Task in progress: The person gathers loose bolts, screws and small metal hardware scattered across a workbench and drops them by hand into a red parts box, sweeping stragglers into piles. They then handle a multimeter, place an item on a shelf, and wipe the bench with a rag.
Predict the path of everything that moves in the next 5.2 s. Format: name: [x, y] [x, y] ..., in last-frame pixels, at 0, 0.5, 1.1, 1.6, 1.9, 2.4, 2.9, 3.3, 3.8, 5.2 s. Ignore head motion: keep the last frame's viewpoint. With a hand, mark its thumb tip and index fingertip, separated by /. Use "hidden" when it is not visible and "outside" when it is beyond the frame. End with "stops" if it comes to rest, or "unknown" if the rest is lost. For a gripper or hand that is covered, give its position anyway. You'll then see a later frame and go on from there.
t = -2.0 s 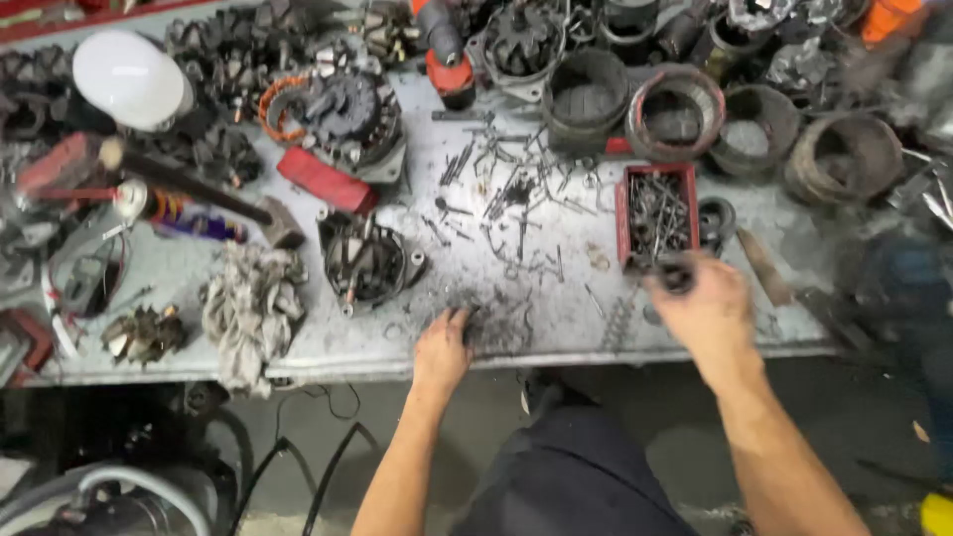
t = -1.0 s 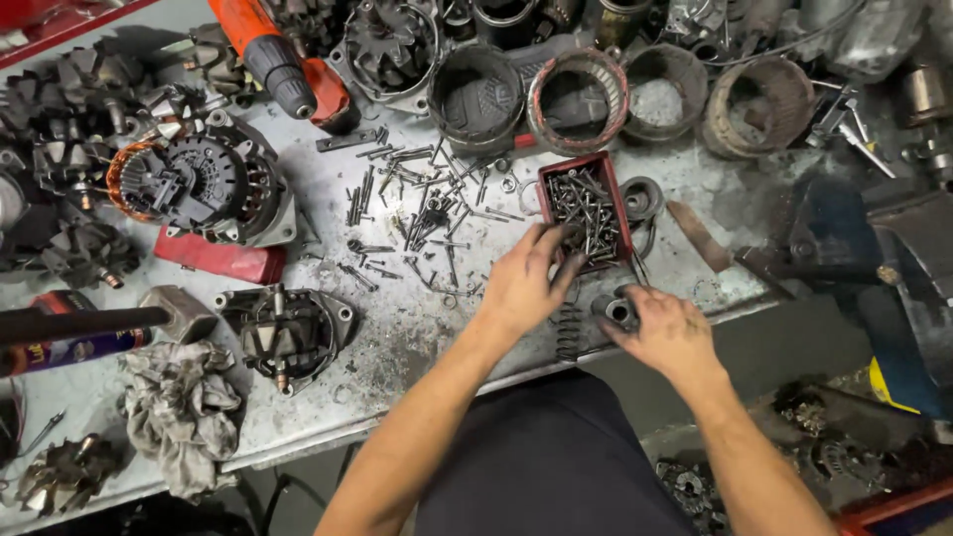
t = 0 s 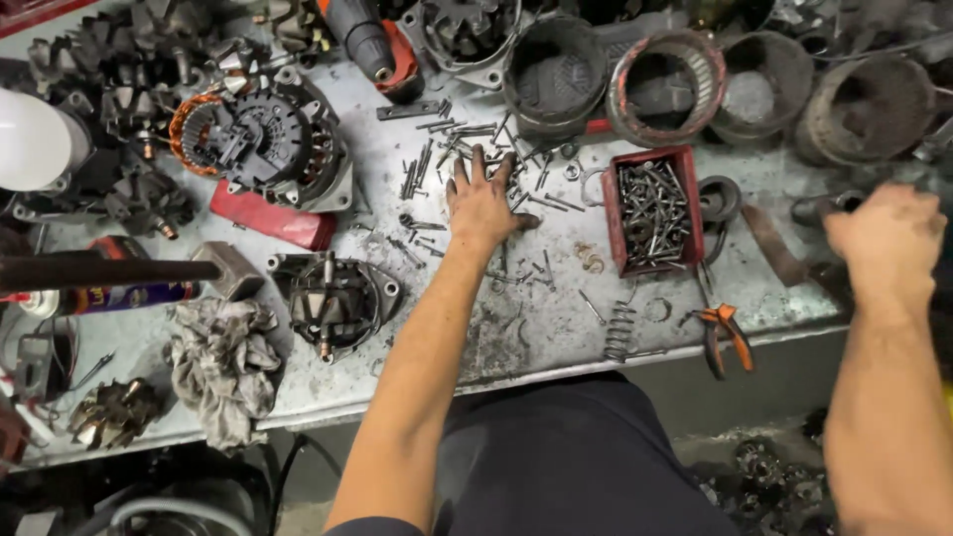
red parts box: [654, 211] [654, 211] [649, 232] [657, 225] [671, 221] [679, 225] [677, 225] [684, 234] [724, 226] [603, 295]
dark metal tube socket: [826, 208] [840, 237] stops
handful of long bolts: hidden hidden hidden hidden hidden hidden [479, 242] [479, 242] [479, 242] [463, 270]
left hand: [535, 224]/[507, 157] [491, 219]/[493, 213] [628, 238]/[613, 196] [560, 207]/[561, 204] [545, 232]/[553, 227] [676, 229]/[664, 190] [567, 284]/[573, 243] [551, 257]/[552, 253] [586, 253]/[568, 238] [500, 311]/[451, 239]
right hand: [829, 209]/[893, 212] [799, 239]/[871, 237] [681, 274]/[708, 236] [680, 274]/[706, 240] [676, 278]/[698, 244] [676, 271]/[713, 229] [643, 264]/[716, 207] [653, 269]/[732, 214] [664, 283]/[707, 250] [501, 262]/[483, 239]

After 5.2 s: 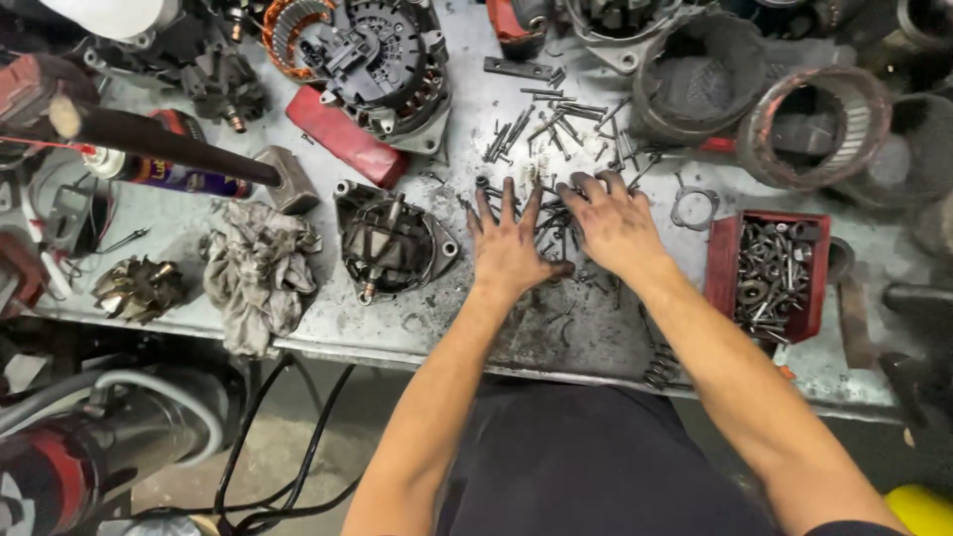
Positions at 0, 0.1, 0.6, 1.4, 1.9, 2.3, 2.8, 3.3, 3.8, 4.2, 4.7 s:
handful of long bolts: [551, 220] [544, 220] [546, 236] [532, 214] [670, 266] [755, 207] hidden hidden hidden hidden hidden
left hand: [574, 271]/[540, 189] [567, 264]/[534, 199] [532, 247]/[532, 219] [529, 224]/[527, 223] [665, 284]/[652, 263] [755, 231]/[723, 221] [491, 236]/[467, 227] [480, 233]/[455, 231] [534, 255]/[501, 232] [516, 266]/[501, 237] [485, 239]/[499, 226]
right hand: [580, 224]/[566, 197] [576, 221]/[560, 203] [574, 236]/[560, 214] [745, 238]/[779, 210] [706, 226]/[671, 214] [764, 190]/[778, 180] [631, 226]/[642, 226] [780, 243]/[795, 228] [562, 243]/[557, 226] [651, 238]/[655, 227] [640, 281]/[637, 251]

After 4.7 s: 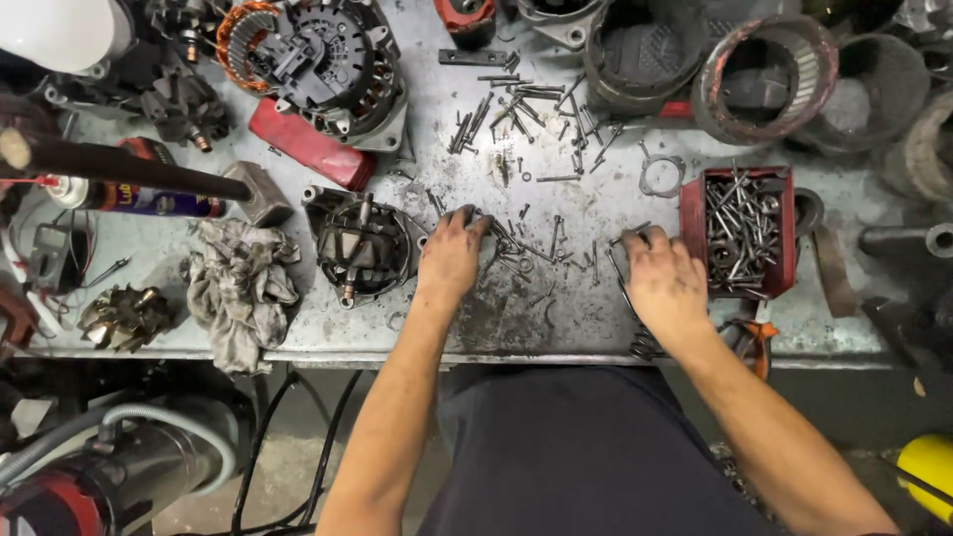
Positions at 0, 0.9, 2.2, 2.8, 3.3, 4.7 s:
left hand: [475, 238]/[488, 225] [462, 248]/[470, 248] [510, 286]/[499, 270] [465, 245]/[479, 258] [559, 217]/[582, 236] [548, 266]/[529, 246]
right hand: [635, 268]/[630, 239] [606, 248]/[597, 254] [532, 261]/[534, 256] [546, 258]/[551, 238] [656, 286]/[682, 255] [612, 308]/[631, 293]

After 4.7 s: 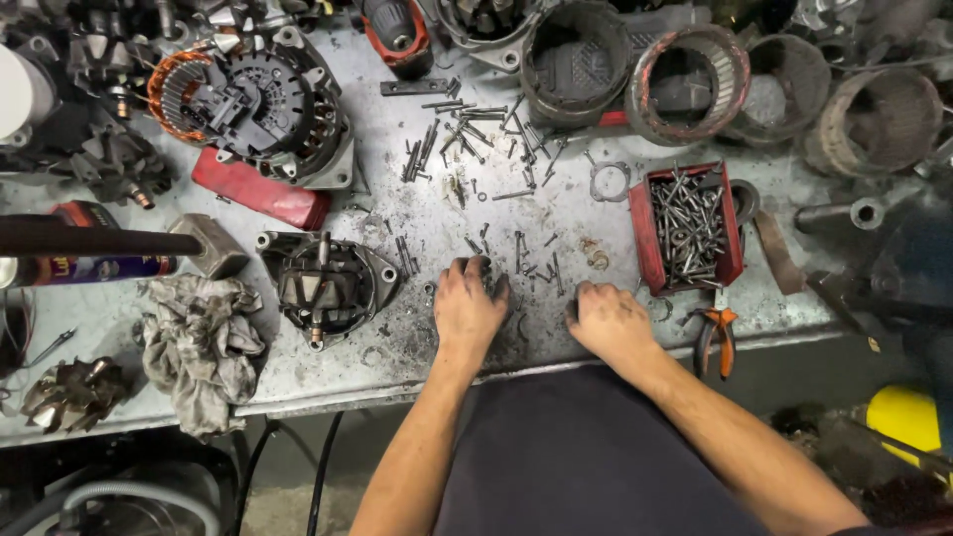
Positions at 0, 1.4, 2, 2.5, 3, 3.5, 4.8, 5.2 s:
red-rimmed stator ring: [686, 85] [686, 85] [686, 85] [686, 85] [686, 85] [686, 85] [696, 80] [711, 70]
left hand: [504, 284]/[484, 266] [504, 302]/[500, 280] [474, 284]/[490, 292] [474, 287]/[486, 297] [539, 228]/[551, 233] [698, 154]/[675, 163] [692, 192]/[685, 128] [702, 158]/[693, 81]
right hand: [572, 318]/[588, 302] [572, 312]/[592, 297] [532, 291]/[536, 267] [522, 275]/[524, 270] [575, 264]/[570, 272] [601, 304]/[618, 280] [671, 338]/[680, 304] [667, 336]/[671, 322]

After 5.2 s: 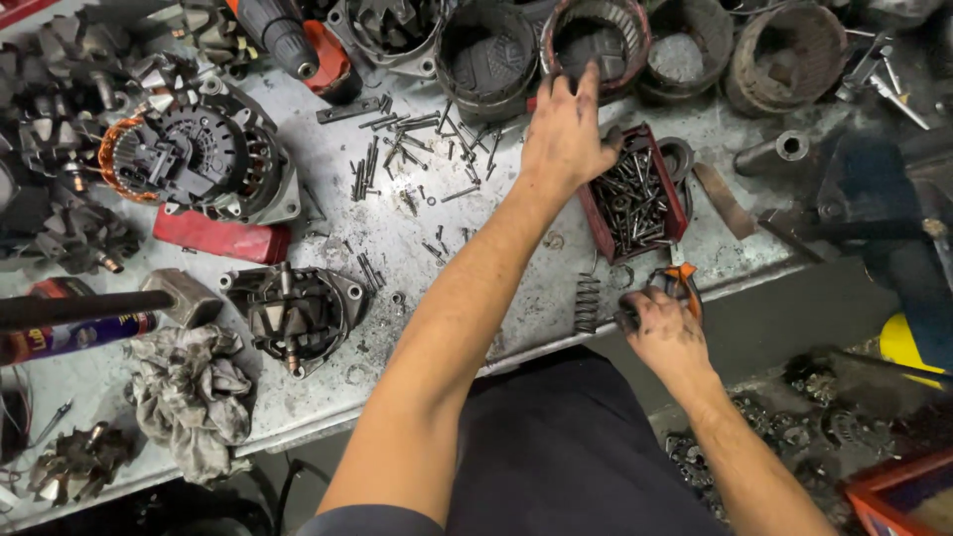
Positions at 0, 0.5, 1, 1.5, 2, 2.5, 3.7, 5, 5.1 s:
red-rimmed stator ring: [594, 43] [582, 39] [551, 33] [572, 67] stops
handful of bolts and screws: hidden hidden hidden [437, 278] [454, 271] [456, 268] [406, 320] [403, 351] [402, 363]
left hand: [615, 131]/[584, 58] [590, 78]/[593, 67] [526, 119]/[528, 88] [413, 326]/[399, 323] [467, 278]/[458, 279] [464, 280]/[456, 277] [376, 314]/[404, 294] [383, 336]/[400, 326] [379, 348]/[395, 339]
right hand: [626, 316]/[629, 300] [636, 311]/[644, 295] [615, 219]/[635, 189] [511, 270]/[513, 253] [487, 260]/[496, 244] [493, 251]/[502, 237] [439, 288]/[443, 275] [380, 280]/[372, 273] [383, 281]/[378, 281]

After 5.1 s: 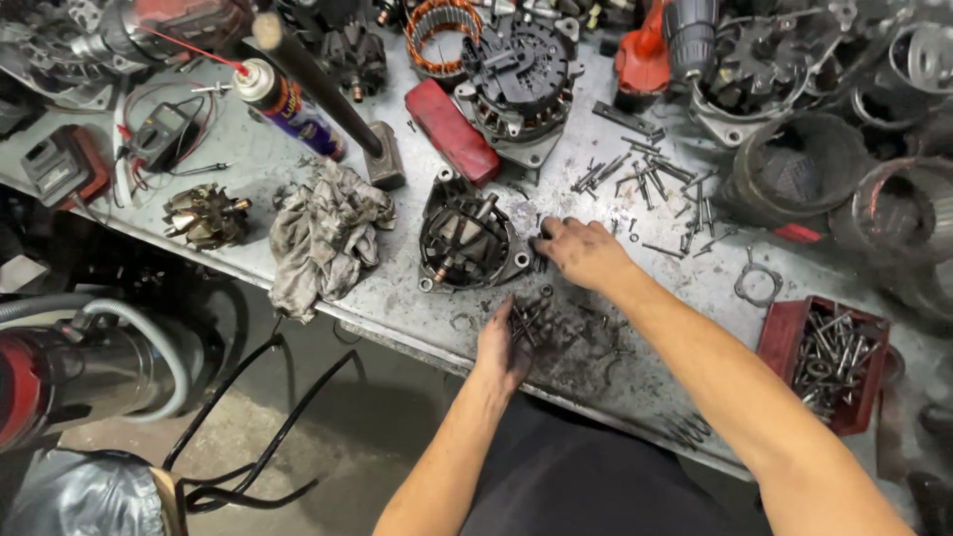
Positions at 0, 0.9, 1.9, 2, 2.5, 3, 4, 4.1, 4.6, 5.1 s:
handful of bolts and screws: [527, 323] [520, 312] [499, 312] [497, 308] [501, 311] [503, 312] [503, 322] [504, 317] [512, 319] [499, 308]
left hand: [509, 297]/[528, 300] [498, 294]/[526, 292] [479, 284]/[493, 290] [474, 291]/[492, 288] [479, 294]/[498, 291] [483, 294]/[502, 291] [487, 302]/[506, 298] [487, 301]/[505, 296] [496, 302]/[511, 298] [485, 289]/[500, 282]
right hand: [557, 248]/[547, 245] [567, 259]/[563, 252] [545, 291]/[547, 266] [550, 293]/[550, 268] [543, 225]/[558, 214] [526, 263]/[534, 250] [547, 203]/[550, 200] [536, 215]/[547, 212] [525, 185]/[551, 179] [539, 181]/[558, 171]

